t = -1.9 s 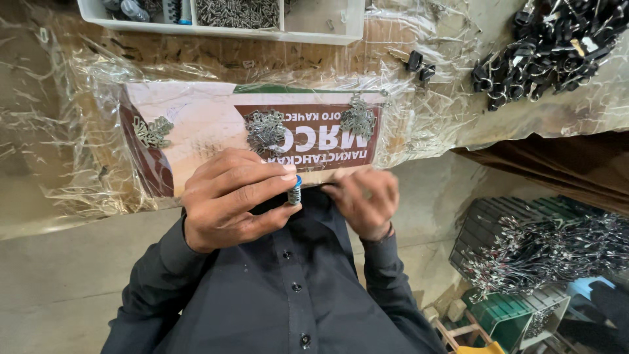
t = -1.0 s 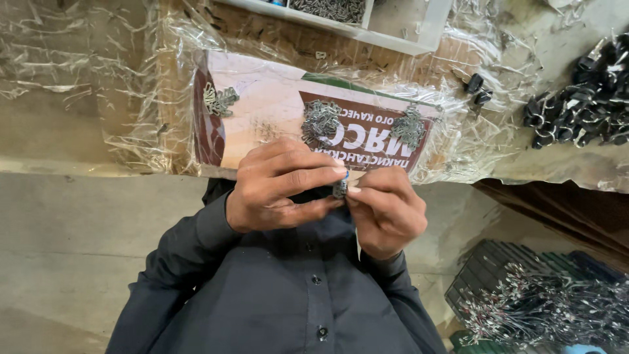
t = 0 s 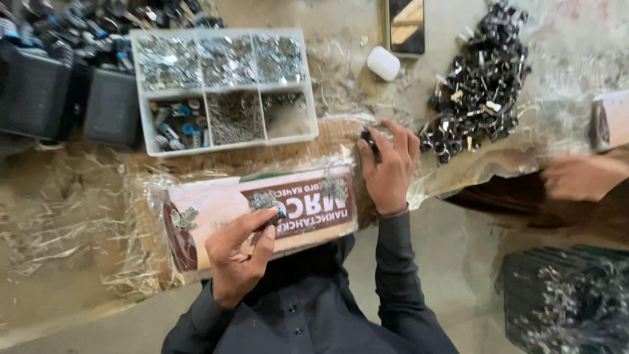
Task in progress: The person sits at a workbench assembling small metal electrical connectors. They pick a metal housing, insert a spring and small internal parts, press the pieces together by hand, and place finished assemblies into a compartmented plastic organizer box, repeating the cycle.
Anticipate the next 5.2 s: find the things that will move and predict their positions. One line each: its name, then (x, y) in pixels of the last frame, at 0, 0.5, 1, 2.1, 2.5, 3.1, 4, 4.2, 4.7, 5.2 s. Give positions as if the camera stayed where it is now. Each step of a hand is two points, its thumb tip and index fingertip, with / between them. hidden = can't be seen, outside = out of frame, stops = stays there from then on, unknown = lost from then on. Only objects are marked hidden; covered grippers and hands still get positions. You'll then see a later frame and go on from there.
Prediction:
bunch of black-headed keys: (370, 139) (319, 197) (300, 202) (307, 202) (300, 209) hidden hidden hidden hidden hidden
bunch of black-headed keys: hidden hidden hidden hidden hidden hidden hidden (450, 83) (369, 145) (368, 147)
left hand: (268, 226)/(269, 210) (276, 218)/(276, 204) (266, 213)/(265, 202) (278, 218)/(263, 206) (270, 224)/(261, 212) (226, 223)/(215, 212) (217, 225)/(205, 214) (220, 226)/(208, 215) (239, 228)/(227, 222) outside/(446, 353)
right hand: (364, 142)/(370, 126) (317, 207)/(319, 192) (302, 210)/(299, 195) (303, 211)/(302, 197) (298, 219)/(294, 204) (325, 166)/(315, 144) (476, 32)/(481, 31) (466, 91)/(462, 86) (373, 151)/(377, 139) (378, 149)/(376, 140)

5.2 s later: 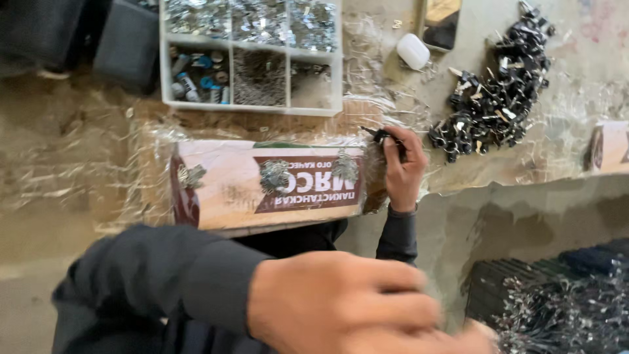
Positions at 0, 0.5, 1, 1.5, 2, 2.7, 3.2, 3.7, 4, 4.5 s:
metal lock cylinder with blue cap: hidden hidden hidden hidden hidden (290, 89) (271, 80) (244, 57) (250, 54) (252, 57)
left hand: (414, 350)/(464, 337) (232, 78)/(243, 36) (187, 55)/(189, 60) (196, 49)/(191, 43) (257, 165)/(265, 146) (287, 108)/(293, 65) (276, 95)/(274, 61) (255, 70)/(241, 33) (256, 72)/(239, 37) (255, 73)/(237, 41)
right hand: (389, 139)/(389, 130) (381, 138)/(386, 130) (384, 136)/(389, 124) (384, 158)/(415, 139) (379, 313)/(400, 315) (305, 100)/(300, 78) (279, 94)/(282, 65) (263, 64)/(269, 58) (268, 47)/(273, 41) (266, 49)/(270, 46)

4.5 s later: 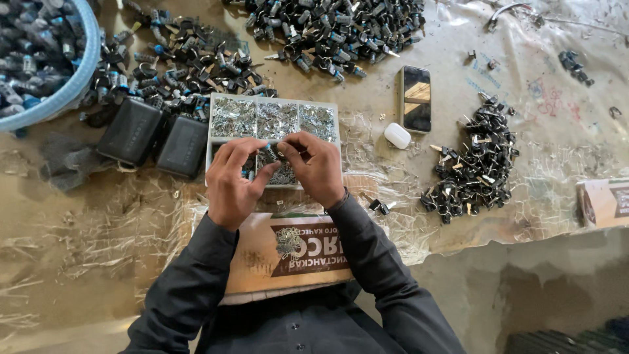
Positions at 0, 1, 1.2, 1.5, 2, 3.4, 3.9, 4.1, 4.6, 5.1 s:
left hand: (274, 163)/(262, 143) (281, 166)/(271, 148) (279, 166)/(271, 149) (281, 166)/(269, 148) (281, 168)/(270, 148) (277, 165)/(271, 141) (282, 164)/(272, 144) (283, 164)/(272, 144) stops
right hand: (282, 146)/(285, 143) (288, 152)/(286, 152) (290, 154)/(287, 153) (291, 151)/(288, 155) (292, 154)/(290, 155) (293, 146)/(288, 141) (291, 147)/(289, 152) (289, 146)/(286, 150) (288, 152)/(287, 149) (293, 149)/(288, 149)

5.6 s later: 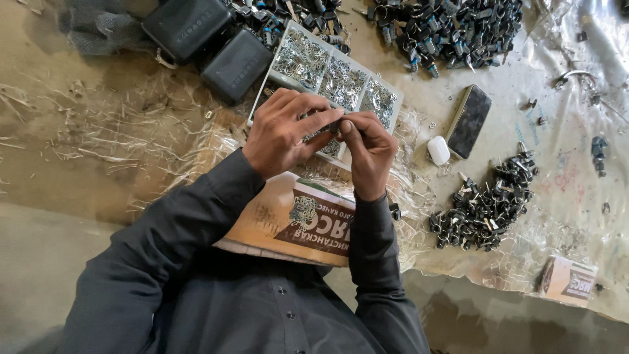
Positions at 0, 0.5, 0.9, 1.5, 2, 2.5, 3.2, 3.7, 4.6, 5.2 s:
metal lock cylinder with blue cap: (334, 126) (334, 124) (330, 121) (330, 120) (329, 121) (332, 125) (331, 123) (329, 124) (323, 114) (331, 119)
left hand: (332, 131)/(339, 109) (328, 131)/(338, 107) (331, 131)/(335, 104) (328, 130)/(331, 104) (326, 129)/(334, 106) (328, 129)/(339, 108) (327, 130)/(336, 108) (325, 128)/(336, 107) (325, 123)/(328, 95) (327, 128)/(333, 104)

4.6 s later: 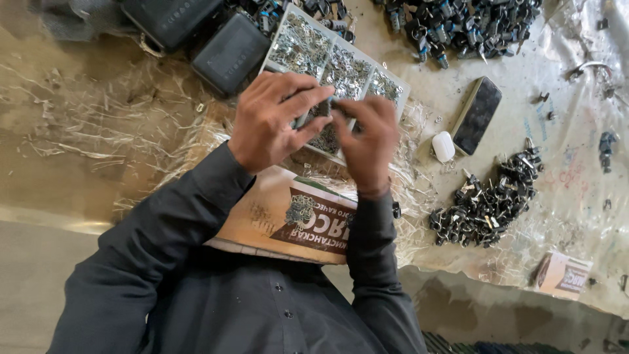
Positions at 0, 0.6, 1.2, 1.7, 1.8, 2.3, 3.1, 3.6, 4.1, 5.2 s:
metal lock cylinder with blue cap: (323, 107) (332, 113) (333, 116) (337, 118) (334, 117) (332, 118) (307, 110) (274, 180) (245, 244) (303, 275)
left hand: (325, 117)/(329, 88) (327, 122)/(334, 97) (328, 120)/(338, 97) (328, 127)/(336, 102) (327, 126)/(335, 101) (328, 122)/(334, 98) (310, 125)/(307, 93) (313, 308)/(331, 299) (255, 256)/(241, 229) (297, 287)/(303, 261)
right hand: (333, 115)/(342, 104) (344, 118)/(344, 113) (338, 119)/(341, 113) (350, 120)/(350, 115) (346, 123)/(347, 115) (344, 124)/(355, 108) (527, 264)/(521, 251) (339, 304)/(331, 287) (279, 260)/(302, 235) (311, 275)/(322, 274)

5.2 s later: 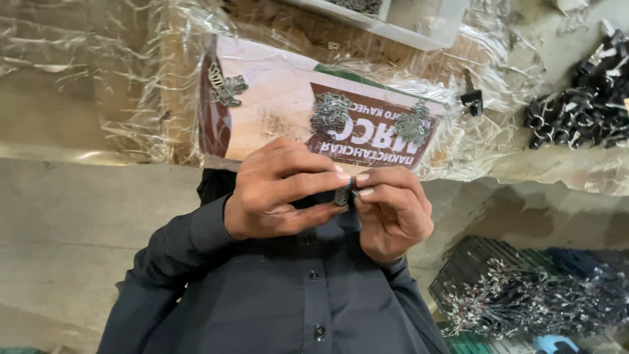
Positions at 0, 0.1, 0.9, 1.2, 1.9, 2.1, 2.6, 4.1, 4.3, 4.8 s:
metal lock cylinder with blue cap: (343, 193) (343, 192) (310, 167) (308, 163) (343, 184) (343, 183) (341, 180) stops
left hand: (337, 208)/(341, 177) (339, 205)/(342, 176) (309, 183)/(302, 154) (310, 179)/(300, 147) (336, 196)/(340, 169) (336, 197)/(339, 167) (333, 193)/(340, 165) (336, 196)/(335, 162) (337, 195)/(336, 163) (332, 194)/(336, 166)
right hand: (355, 192)/(369, 190) (350, 187)/(363, 183) (334, 174)/(355, 153) (324, 179)/(339, 151) (347, 188)/(364, 188) (349, 178)/(366, 179) (353, 180)/(358, 169) (381, 170)/(394, 161) (370, 175)/(374, 168) (350, 179)/(355, 170)

